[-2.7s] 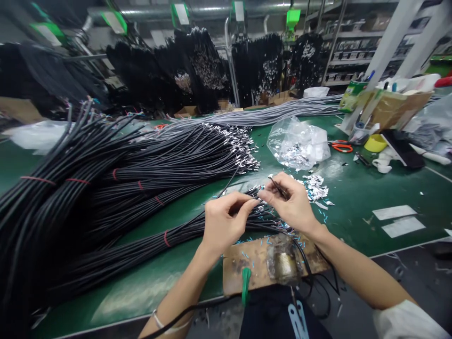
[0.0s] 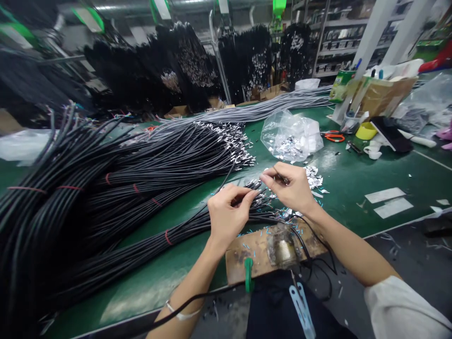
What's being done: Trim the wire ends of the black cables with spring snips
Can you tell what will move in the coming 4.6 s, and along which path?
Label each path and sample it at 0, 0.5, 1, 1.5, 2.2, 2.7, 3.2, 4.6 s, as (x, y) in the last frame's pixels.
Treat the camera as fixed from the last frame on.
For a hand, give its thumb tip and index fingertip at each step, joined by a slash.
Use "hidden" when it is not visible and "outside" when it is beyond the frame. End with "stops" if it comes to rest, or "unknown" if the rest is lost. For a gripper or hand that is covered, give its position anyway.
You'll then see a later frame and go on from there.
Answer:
black spring snips: (280, 179) (272, 189) (280, 185) (280, 176) (278, 185) (275, 190) (278, 190) (275, 175)
black cable with stripped end: (254, 189) (251, 187) (251, 190) (254, 191) (245, 190) (240, 190) (240, 189) (253, 191)
left hand: (255, 191)/(254, 196) (255, 191)/(254, 194) (255, 192)/(251, 196) (257, 196)/(254, 200) (239, 194)/(242, 197) (235, 194)/(237, 195) (238, 192)/(238, 190) (255, 192)/(254, 196)
right hand: (263, 178)/(262, 181) (262, 188)/(258, 185) (260, 188)/(258, 189) (259, 190)/(258, 189) (257, 188)/(255, 190) (257, 190)/(246, 189) (259, 186)/(248, 186) (259, 186)/(259, 190)

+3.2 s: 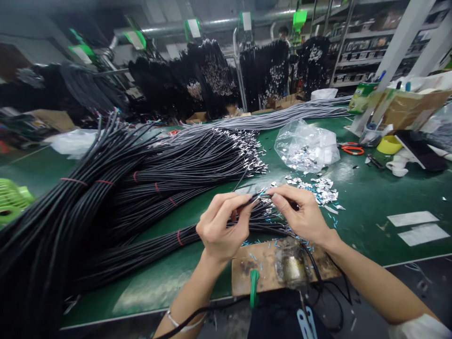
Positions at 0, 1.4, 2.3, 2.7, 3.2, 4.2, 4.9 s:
black spring snips: (291, 203) (289, 187) (293, 191) (287, 210) (286, 200) (296, 198) (281, 228)
black cable with stripped end: (253, 199) (265, 202) (265, 199) (265, 201) (264, 201) (264, 200) (262, 198)
left hand: (250, 202)/(251, 200) (267, 203)/(265, 207) (264, 202)/(263, 211) stops
right hand: (272, 197)/(261, 196) (273, 198)/(271, 201) (269, 197)/(272, 197) (278, 200)/(273, 203) (276, 195)/(277, 202) (276, 196)/(273, 198) (279, 213)/(267, 205)

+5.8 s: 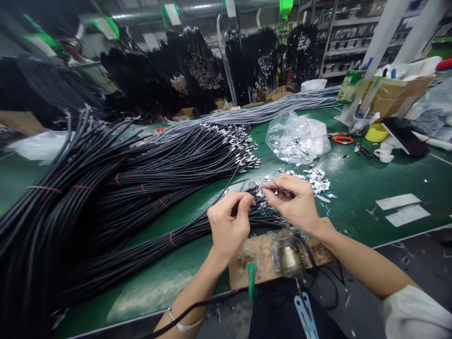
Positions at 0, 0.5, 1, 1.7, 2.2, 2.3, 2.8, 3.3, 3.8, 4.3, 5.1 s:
black spring snips: (283, 192) (288, 189) (283, 190) (283, 189) (284, 195) (284, 203) (276, 207) (280, 195) (273, 201) (274, 190) (278, 184)
left hand: (250, 197)/(253, 207) (250, 195)/(254, 209) (254, 199)/(255, 201) (254, 196)/(253, 202) (252, 195)/(250, 204) (253, 195)/(251, 204) (258, 199)/(256, 205) (254, 194)/(256, 207) (257, 198)/(261, 202) (257, 189)/(259, 200) (261, 192)/(261, 202)
right hand: (265, 191)/(261, 190) (264, 193)/(260, 194) (262, 194)/(256, 192) (265, 191)/(261, 187) (269, 194)/(261, 186) (274, 195)/(264, 184) (272, 198)/(262, 191) (270, 195)/(263, 182) (274, 198)/(261, 181) (263, 192)/(262, 168) (269, 187)/(262, 172)

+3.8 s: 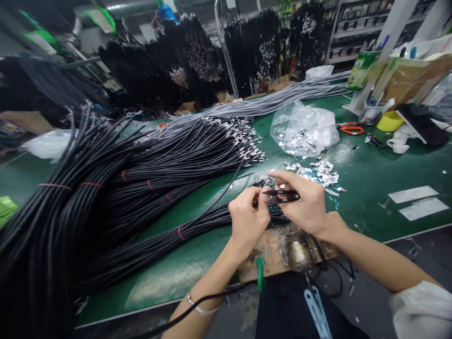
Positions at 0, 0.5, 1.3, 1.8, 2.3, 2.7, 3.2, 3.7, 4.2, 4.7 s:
black spring snips: (281, 196) (282, 184) (285, 178) (278, 186) (281, 187) (286, 182) (293, 174) (295, 173) (291, 176) (276, 158)
black cable with stripped end: (257, 195) (260, 183) (263, 186) (261, 186) (261, 186) (261, 185) (262, 185) (264, 186) (263, 187) hidden
left hand: (264, 193)/(267, 197) (264, 184)/(266, 195) (268, 187)/(267, 197) (267, 187)/(266, 200) (264, 186)/(265, 200) (265, 187)/(265, 199) (264, 187)/(260, 195) (265, 188)/(260, 195) (264, 187)/(260, 195) (240, 186)/(236, 180)
right hand: (282, 193)/(268, 175) (270, 187)/(269, 161) (276, 182)/(268, 166) (277, 189)/(264, 164) (274, 189)/(266, 165) (273, 185)/(266, 167) (272, 184)/(266, 170) (274, 185)/(267, 170) (276, 191)/(267, 178) (266, 160)/(262, 166)

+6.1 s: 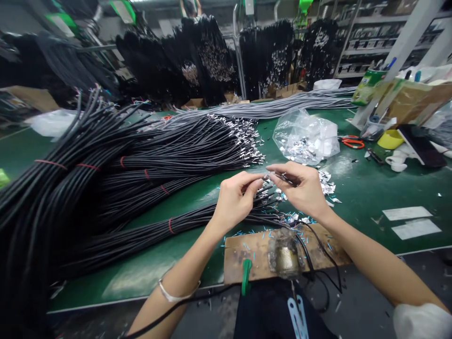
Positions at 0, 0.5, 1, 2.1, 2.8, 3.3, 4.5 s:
black spring snips: (288, 179) (288, 186) (287, 183) (289, 194) (280, 212) (283, 206) (294, 192)
black cable with stripped end: (262, 177) (254, 176) (255, 173) (263, 185) (265, 202) (269, 210) (269, 204)
left hand: (261, 181)/(267, 179) (261, 172)/(258, 182) (260, 172)/(259, 180) (259, 184)/(260, 187) (265, 200)/(264, 201) (269, 208)/(269, 214) (268, 200)/(263, 212)
right hand: (274, 178)/(265, 171) (266, 184)/(261, 169) (267, 176)/(259, 172) (283, 187)/(269, 185) (282, 205)/(277, 211) (278, 211)/(275, 212) (276, 207)/(275, 208)

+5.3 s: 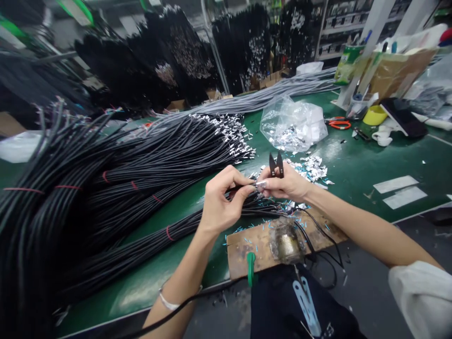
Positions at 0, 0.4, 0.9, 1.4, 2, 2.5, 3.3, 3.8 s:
black spring snips: (276, 166) (300, 160) (279, 175) (265, 175) (278, 178) (277, 164) (281, 182) (282, 184)
black cable with stripped end: (256, 186) (260, 176) (257, 177) (253, 177) (256, 180) (249, 182) (242, 178) (242, 179)
left hand: (254, 186)/(254, 190) (259, 181)/(262, 176) (264, 180)/(259, 183) (259, 180)/(253, 179) (262, 185)/(259, 187) (247, 184)/(251, 189) (237, 182)/(243, 185) (238, 183)/(243, 185)
right hand: (261, 184)/(262, 189) (274, 162)/(274, 169) (262, 176)/(259, 175) (260, 181)/(263, 173) (266, 178)/(259, 176) (257, 179)/(264, 185) (260, 181)/(247, 178) (259, 181)/(247, 178)

